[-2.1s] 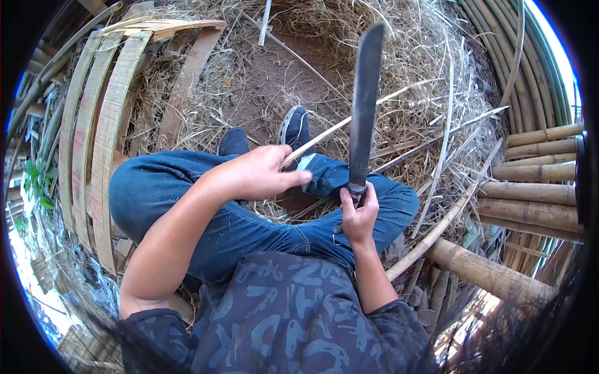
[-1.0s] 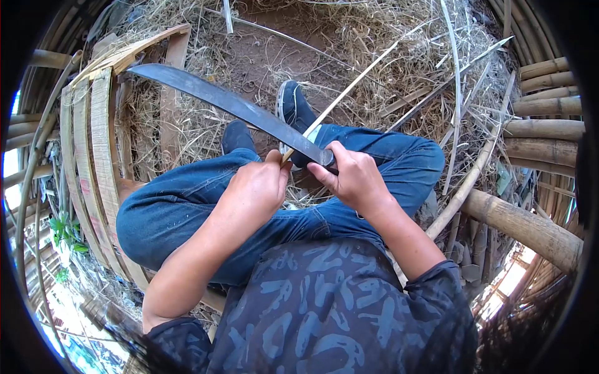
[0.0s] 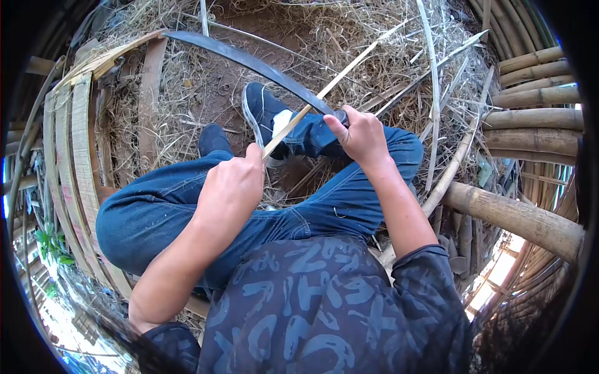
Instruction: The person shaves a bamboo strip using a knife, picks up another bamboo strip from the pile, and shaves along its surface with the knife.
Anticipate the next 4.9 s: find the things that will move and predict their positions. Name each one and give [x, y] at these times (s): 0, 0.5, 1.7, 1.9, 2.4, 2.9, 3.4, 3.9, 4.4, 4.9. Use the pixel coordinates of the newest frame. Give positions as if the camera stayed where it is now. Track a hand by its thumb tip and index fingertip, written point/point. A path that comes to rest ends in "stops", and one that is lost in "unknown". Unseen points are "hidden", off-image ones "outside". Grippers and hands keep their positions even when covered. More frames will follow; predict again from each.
long-bladed knife: [270, 73] [260, 62] [291, 57] [315, 38] [303, 50] [302, 59] [341, 43] [345, 39] [337, 47] [324, 60]
thin bamboo strip: [326, 91] [311, 80] [317, 77] [324, 65] [330, 69] [331, 72] [342, 63] [346, 55] [337, 65] [330, 74]
right hand: [321, 118]/[346, 124] [306, 113]/[327, 123] [336, 86]/[360, 94] [348, 74]/[370, 91] [341, 84]/[364, 94] [346, 87]/[367, 93] [370, 74]/[385, 86] [372, 74]/[385, 89] [367, 82]/[382, 93] [364, 82]/[381, 89]

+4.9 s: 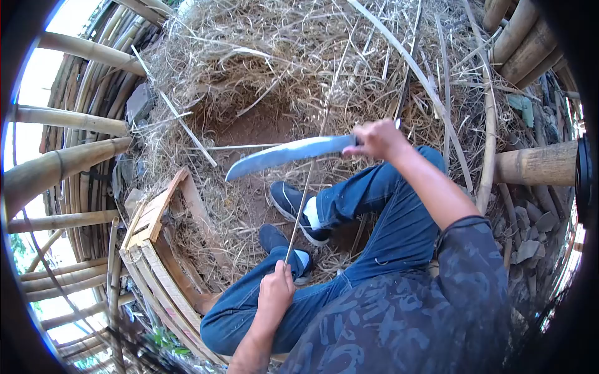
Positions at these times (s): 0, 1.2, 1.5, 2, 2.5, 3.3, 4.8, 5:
long-bladed knife: [301, 150] [315, 116] [308, 128] [310, 127] [311, 136] [317, 98] [294, 203] [286, 237]
thin bamboo strip: [314, 157] [324, 152] [318, 155] [314, 155] [318, 156] [317, 151] [317, 181] [314, 191]
left hand: [289, 268]/[285, 271] [299, 274]/[301, 286] [294, 279]/[295, 285] [291, 279]/[291, 284] [297, 278]/[299, 285] [296, 276]/[297, 283] [306, 273]/[308, 277] [303, 278]/[305, 281]
right hand: [345, 147]/[368, 135] [369, 125]/[375, 119] [353, 156]/[368, 147] [354, 150]/[371, 138] [356, 150]/[373, 136] [361, 134]/[380, 133] [337, 226]/[359, 218] [324, 244]/[348, 229]

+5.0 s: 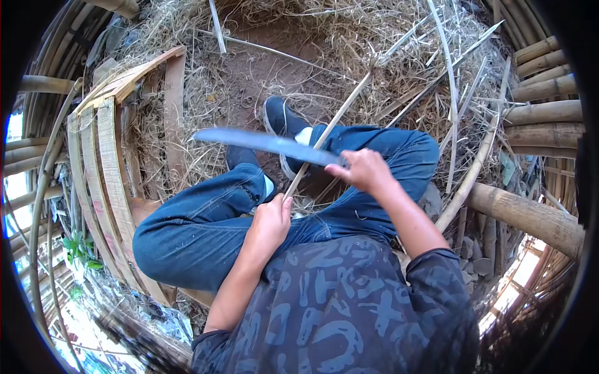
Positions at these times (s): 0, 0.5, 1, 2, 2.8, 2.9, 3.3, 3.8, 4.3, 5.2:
long-bladed knife: [283, 147] [281, 141] [285, 130] [326, 95] [358, 71] [369, 60] [310, 96] [284, 138] [276, 141] [262, 110]
thin bamboo strip: [343, 110] [346, 109] [347, 109] [351, 102] [348, 107] [351, 100] [348, 102] [344, 121] [336, 119] [315, 106]
left hand: [288, 198]/[285, 205] [292, 198]/[288, 202] [293, 197]/[289, 203] [294, 195]/[289, 202] [295, 190]/[292, 197] [296, 187]/[292, 194] [289, 185]/[284, 187] [287, 192]/[284, 192] [273, 193]/[272, 190] [233, 174]/[234, 172]
right hand: [327, 169]/[349, 165] [327, 163]/[347, 158] [326, 151]/[348, 149] [361, 119]/[382, 124] [386, 100]/[402, 111] [387, 97]/[401, 109] [342, 141]/[356, 154] [330, 163]/[352, 159] [311, 184]/[331, 189] [297, 150]/[320, 160]

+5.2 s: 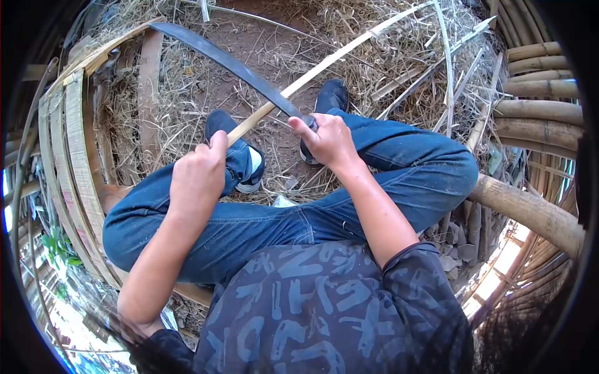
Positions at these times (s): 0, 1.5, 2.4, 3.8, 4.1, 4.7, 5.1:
long-bladed knife: [248, 77] [249, 60] [233, 103] [264, 72] [303, 40] [249, 65] [336, 26]
thin bamboo strip: [312, 73] [302, 62] [313, 75] [301, 72] [287, 71] [308, 53] [304, 66]
left hand: [213, 150]/[214, 148] [226, 142]/[223, 138] [237, 162]/[232, 150] [236, 154]/[229, 152] [229, 157]/[222, 157] [236, 147]/[225, 148] [228, 150]/[217, 152]
right hand: [288, 121]/[312, 136] [281, 98]/[308, 114] [283, 133]/[310, 131] [294, 107]/[318, 111] [326, 78]/[348, 96] [301, 125]/[311, 113] [353, 71]/[361, 73]

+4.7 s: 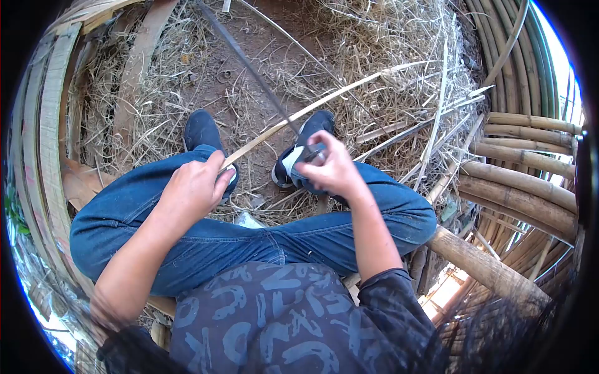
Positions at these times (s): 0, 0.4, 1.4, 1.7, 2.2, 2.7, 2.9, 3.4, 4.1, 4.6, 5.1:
long-bladed knife: [262, 84] [356, 69] [354, 91] [354, 86] [356, 85] [325, 92] [348, 83] [363, 81] [347, 80] [330, 96] [342, 82]
thin bamboo strip: [329, 97] [319, 106] [318, 105] [314, 104] [313, 102] [312, 104] [311, 104] [313, 103] [307, 104] stops
left hand: [231, 172]/[217, 169] [217, 170]/[205, 169] [222, 168]/[210, 174] [220, 166]/[209, 171] [222, 161]/[209, 167] [217, 162]/[208, 164] [218, 162]/[209, 163] [211, 162]/[205, 158] [218, 161]/[209, 161] stops
right hand: [298, 163]/[308, 152] [357, 120]/[362, 121] [337, 145]/[341, 144] [347, 145]/[350, 144] [347, 145]/[350, 144] [334, 154]/[337, 149] [339, 146]/[341, 144] [350, 135]/[355, 136] [334, 138]/[338, 137] [318, 157]/[319, 154] [331, 148]/[334, 146]

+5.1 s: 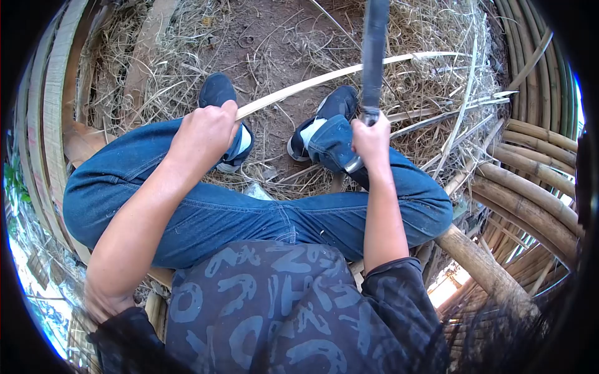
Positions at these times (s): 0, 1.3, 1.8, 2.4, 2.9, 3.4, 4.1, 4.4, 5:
long-bladed knife: [373, 56] [364, 64] [313, 61] [413, 85] [493, 174] [494, 267] [491, 278] [498, 250] [470, 184]
thin bamboo strip: [339, 73] [332, 71] [329, 55] [410, 53] [446, 190] [435, 194] [449, 234] [425, 196] [425, 197]
left hand: [234, 121]/[225, 119] [237, 116]/[224, 118] [231, 100]/[217, 100] [301, 79]/[272, 88] [310, 263]/[302, 276] [292, 268]/[283, 273] [260, 339]/[257, 340] [246, 294]/[233, 298] [281, 229]/[265, 229]
right hand: [356, 123]/[358, 121] [348, 131]/[350, 127] [317, 122]/[320, 112] [397, 150]/[383, 159] [405, 260]/[401, 242] [408, 312]/[408, 301] [378, 336]/[390, 320] [404, 311]/[416, 296] [431, 239]/[433, 231]

